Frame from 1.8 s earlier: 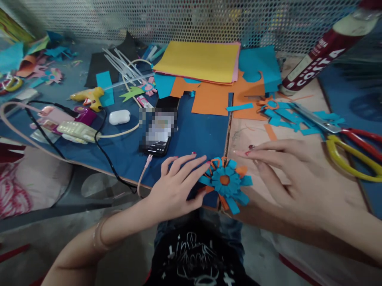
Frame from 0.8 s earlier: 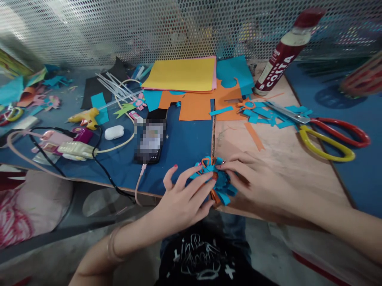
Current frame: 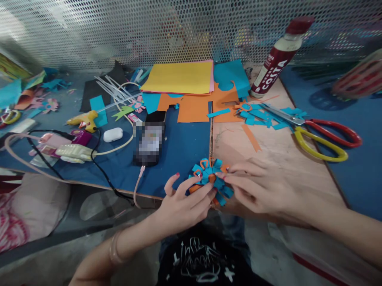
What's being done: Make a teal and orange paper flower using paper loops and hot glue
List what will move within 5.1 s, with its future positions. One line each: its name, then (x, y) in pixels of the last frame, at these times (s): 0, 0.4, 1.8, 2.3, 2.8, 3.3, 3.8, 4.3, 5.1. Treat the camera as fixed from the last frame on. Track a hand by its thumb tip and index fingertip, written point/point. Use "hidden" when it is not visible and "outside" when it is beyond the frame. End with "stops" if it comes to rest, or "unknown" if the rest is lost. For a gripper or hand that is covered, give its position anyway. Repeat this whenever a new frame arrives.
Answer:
teal and orange paper flower: (212, 180) (212, 178) (212, 196) (210, 181) (211, 177) (210, 167) (201, 154) (185, 124) (188, 124)
left hand: (206, 200)/(214, 192) (205, 199)/(215, 194) (155, 241)/(161, 247) (151, 236)/(139, 244) (213, 191)/(210, 146) (213, 180)/(200, 135) (193, 158)/(190, 136) (185, 138)/(176, 123) (188, 135)/(175, 122)
right hand: (237, 180)/(224, 179) (238, 182)/(227, 180) (241, 203)/(225, 197) (214, 176)/(211, 148) (216, 181)/(219, 146) (215, 179)/(218, 135) (205, 156)/(213, 103) (202, 140)/(210, 95) (200, 144)/(205, 116)

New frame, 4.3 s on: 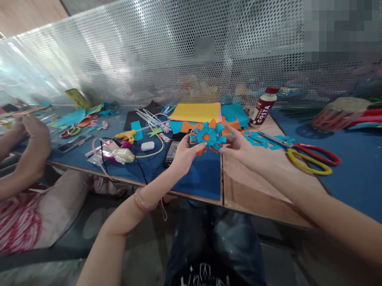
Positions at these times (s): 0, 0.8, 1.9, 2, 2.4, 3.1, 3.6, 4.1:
teal and orange paper flower: (207, 137) (209, 137) (210, 138) (210, 138) (210, 139) (210, 140) (207, 136) (214, 162)
left hand: (209, 142)/(201, 136) (210, 141)/(201, 135) (211, 143)/(201, 138) (211, 143)/(200, 138) (211, 144)/(200, 138) (211, 145)/(205, 141) (202, 144)/(207, 140) (209, 168)/(212, 167)
right hand: (219, 145)/(222, 122) (217, 149)/(219, 134) (215, 153)/(213, 146) (215, 150)/(213, 147) (216, 150)/(215, 150) (219, 151)/(218, 150) (224, 156)/(225, 145) (231, 154)/(230, 155)

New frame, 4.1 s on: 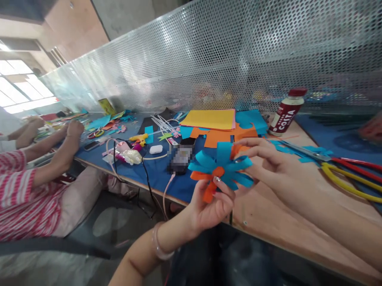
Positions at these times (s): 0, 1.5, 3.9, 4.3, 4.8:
teal and orange paper flower: (220, 170) (221, 176) (222, 178) stops
left hand: (214, 177)/(218, 176) (211, 179)/(213, 182) (216, 186)/(217, 186) (216, 189)/(220, 186) (202, 183)/(207, 173)

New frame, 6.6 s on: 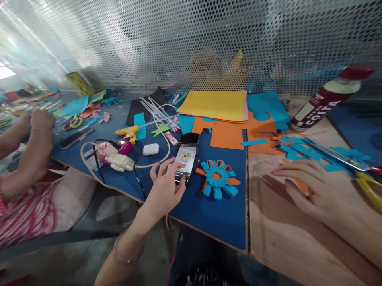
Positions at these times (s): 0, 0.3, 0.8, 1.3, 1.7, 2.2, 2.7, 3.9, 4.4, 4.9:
teal and orange paper flower: (217, 177) (217, 177) (217, 177) (219, 183) (223, 190) (213, 168) (219, 172) stops
orange paper sheet with cutouts: (234, 133) (234, 133) (234, 133) (234, 131) (235, 132) (238, 129) (243, 132) (255, 135) (254, 135) (255, 131)
scissors with red and yellow handles: (365, 171) (365, 171) (365, 171) (365, 171) (365, 171) (365, 171) (365, 171) (365, 173) (360, 182) (349, 200)
left hand: (181, 177)/(184, 168) (178, 175)/(181, 164) (183, 180)/(186, 167) (219, 205)/(224, 191) (249, 232)/(233, 197) (246, 194)/(226, 165) (191, 178)/(186, 165) (254, 142)/(255, 131) (255, 138)/(255, 123) (258, 138)/(257, 117)
right hand: (284, 178)/(275, 176) (284, 178)/(275, 177) (278, 173)/(269, 173) (227, 146)/(224, 137) (231, 146)/(230, 145) (236, 144)/(234, 145) (250, 152)/(249, 150) outside unknown

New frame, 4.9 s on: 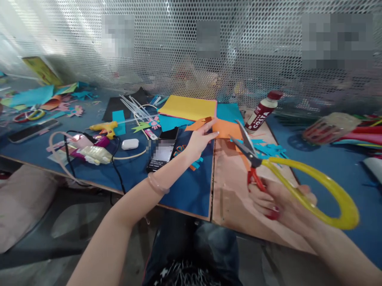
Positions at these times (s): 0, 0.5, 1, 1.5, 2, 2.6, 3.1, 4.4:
orange paper sheet with cutouts: (219, 130) (214, 114) (208, 98) (219, 105) (221, 106) (220, 108) (220, 107) (220, 111)
scissors with red and yellow handles: (262, 166) (248, 167) (238, 159) (242, 160) stops
left hand: (219, 133)/(219, 118) (217, 121)/(212, 102) (221, 117)/(215, 87) (230, 127)/(221, 97) (232, 130)/(224, 98) (231, 131)/(221, 97) (231, 132)/(223, 99) (230, 133)/(224, 105)
right hand: (286, 182)/(265, 194) (246, 190)/(238, 178) (226, 172)/(228, 167) (228, 172)/(230, 166) (229, 164)/(222, 157) (228, 166)/(222, 159) (228, 166)/(222, 159) (228, 170)/(233, 169)

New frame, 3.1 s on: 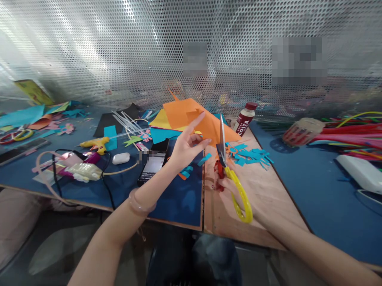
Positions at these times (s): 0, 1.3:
right hand: (214, 173)/(209, 167) (215, 177)/(219, 176)

